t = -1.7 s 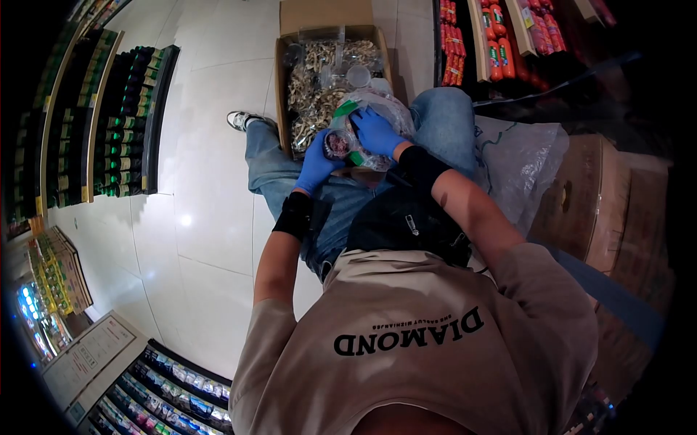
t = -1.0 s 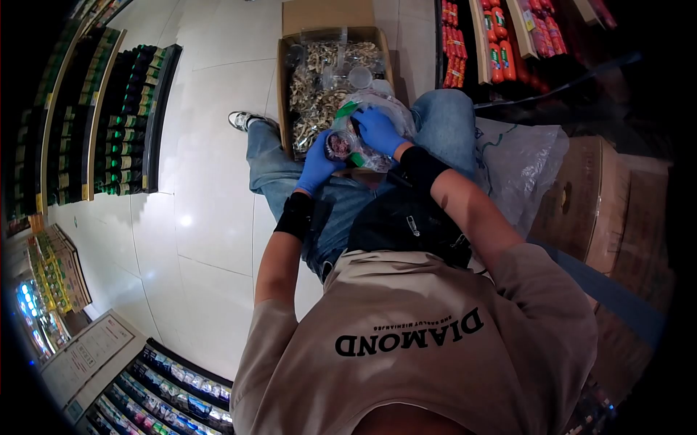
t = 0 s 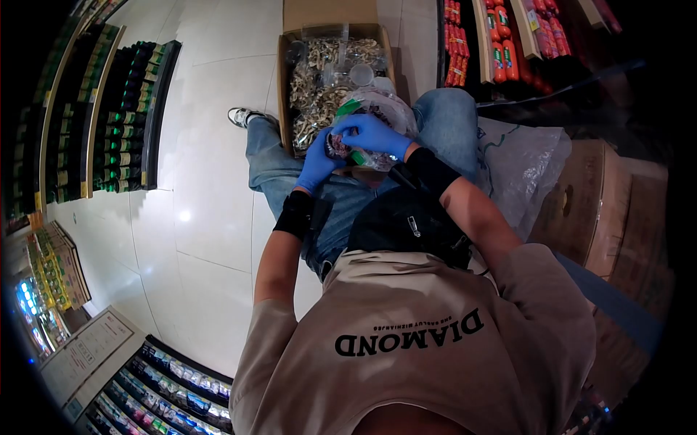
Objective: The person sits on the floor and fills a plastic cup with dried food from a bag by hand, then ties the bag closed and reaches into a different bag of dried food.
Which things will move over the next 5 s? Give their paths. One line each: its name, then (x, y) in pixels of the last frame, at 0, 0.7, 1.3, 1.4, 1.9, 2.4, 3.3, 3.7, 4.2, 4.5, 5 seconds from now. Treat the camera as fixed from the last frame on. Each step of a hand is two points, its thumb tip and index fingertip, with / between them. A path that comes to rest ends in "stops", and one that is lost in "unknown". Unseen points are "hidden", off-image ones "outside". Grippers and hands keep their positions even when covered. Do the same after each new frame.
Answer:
right hand: (344, 137)/(334, 130) (362, 124)/(356, 111) (367, 126)/(359, 114) (366, 127)/(358, 115) (365, 126)/(359, 113) (364, 121)/(361, 117) (364, 122)/(360, 116) (363, 117)/(361, 116) (343, 132)/(336, 131) stops

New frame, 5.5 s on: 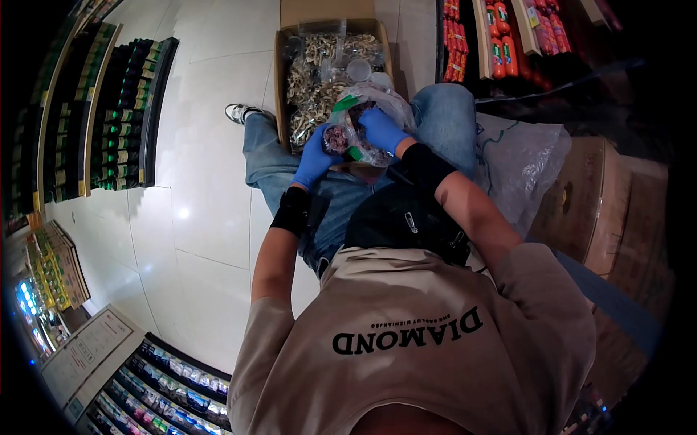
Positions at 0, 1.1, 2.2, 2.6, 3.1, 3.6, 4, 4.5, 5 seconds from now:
right hand: (365, 126)/(362, 123) (343, 133)/(340, 128) (368, 120)/(366, 106) (370, 118)/(366, 107) (368, 104)/(365, 101) (343, 125)/(343, 118) (342, 126)/(340, 120) (367, 120)/(366, 117) (369, 116)/(368, 116)

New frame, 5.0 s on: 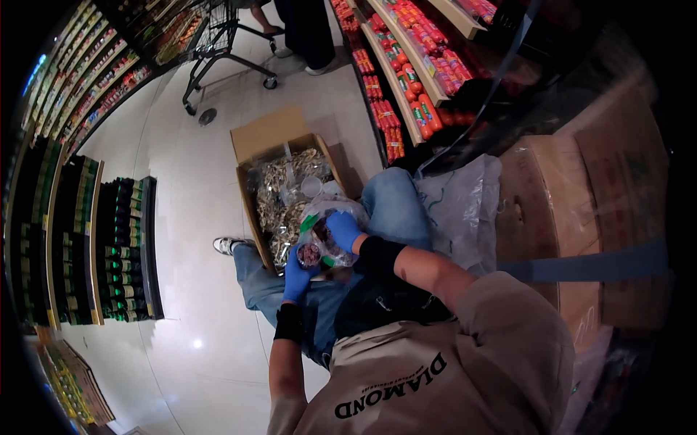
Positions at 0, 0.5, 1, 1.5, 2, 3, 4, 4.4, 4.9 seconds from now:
right hand: (330, 223)/(330, 224) (320, 224)/(323, 223) (314, 248)/(308, 245) (320, 243)/(315, 248) (323, 222)/(319, 224) (311, 235)/(310, 230) (331, 233)/(326, 232) (331, 237)/(329, 237) (331, 236)/(329, 237)

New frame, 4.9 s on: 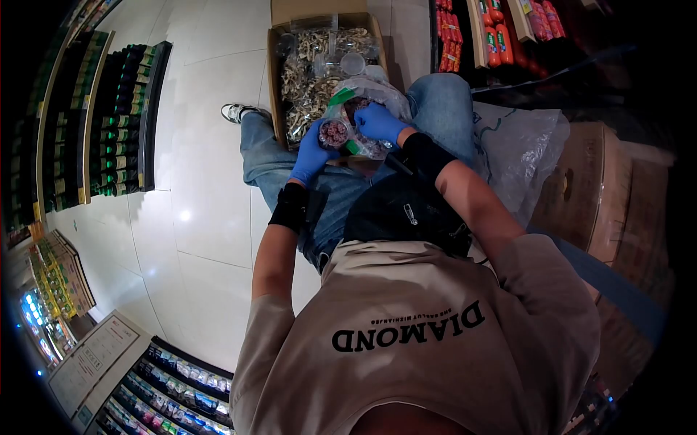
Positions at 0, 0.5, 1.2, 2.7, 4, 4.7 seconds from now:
right hand: (361, 122)/(359, 122) (344, 110)/(341, 108) (361, 106)/(356, 103) (353, 109)/(353, 104) (358, 116)/(350, 110) (351, 111)/(352, 108)

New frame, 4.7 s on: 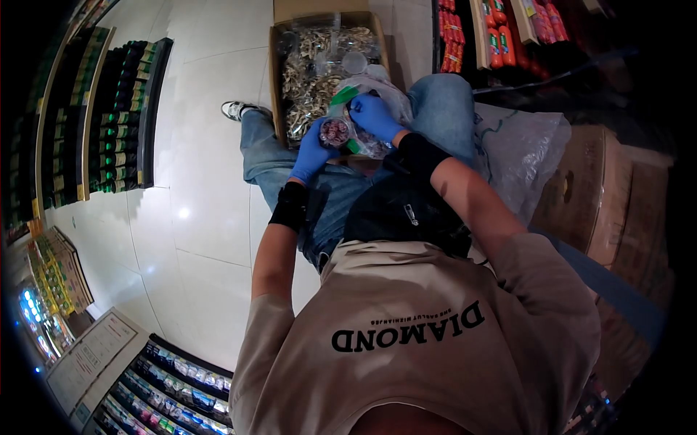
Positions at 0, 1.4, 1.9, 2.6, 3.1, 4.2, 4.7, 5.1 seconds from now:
right hand: (352, 110)/(353, 108) (338, 130)/(328, 123) (330, 129)/(334, 120) (334, 129)/(328, 124) (338, 124)/(329, 121) (345, 116)/(337, 115) (365, 116)/(363, 115) (362, 118)/(358, 114)

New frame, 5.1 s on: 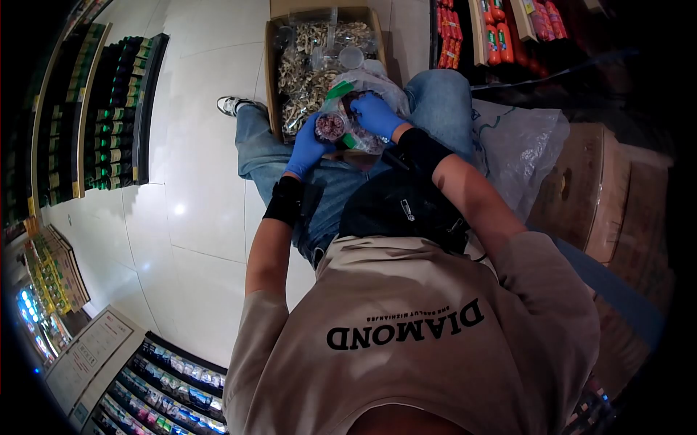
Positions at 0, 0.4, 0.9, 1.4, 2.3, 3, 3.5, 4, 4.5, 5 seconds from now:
right hand: (358, 113)/(354, 108) (360, 111)/(357, 107) (337, 121)/(335, 110) (341, 119)/(334, 117) (349, 114)/(337, 111) (347, 115)/(336, 112) (346, 119)/(336, 118) (361, 106)/(357, 103) (367, 101)/(363, 99) (339, 113)/(337, 108)

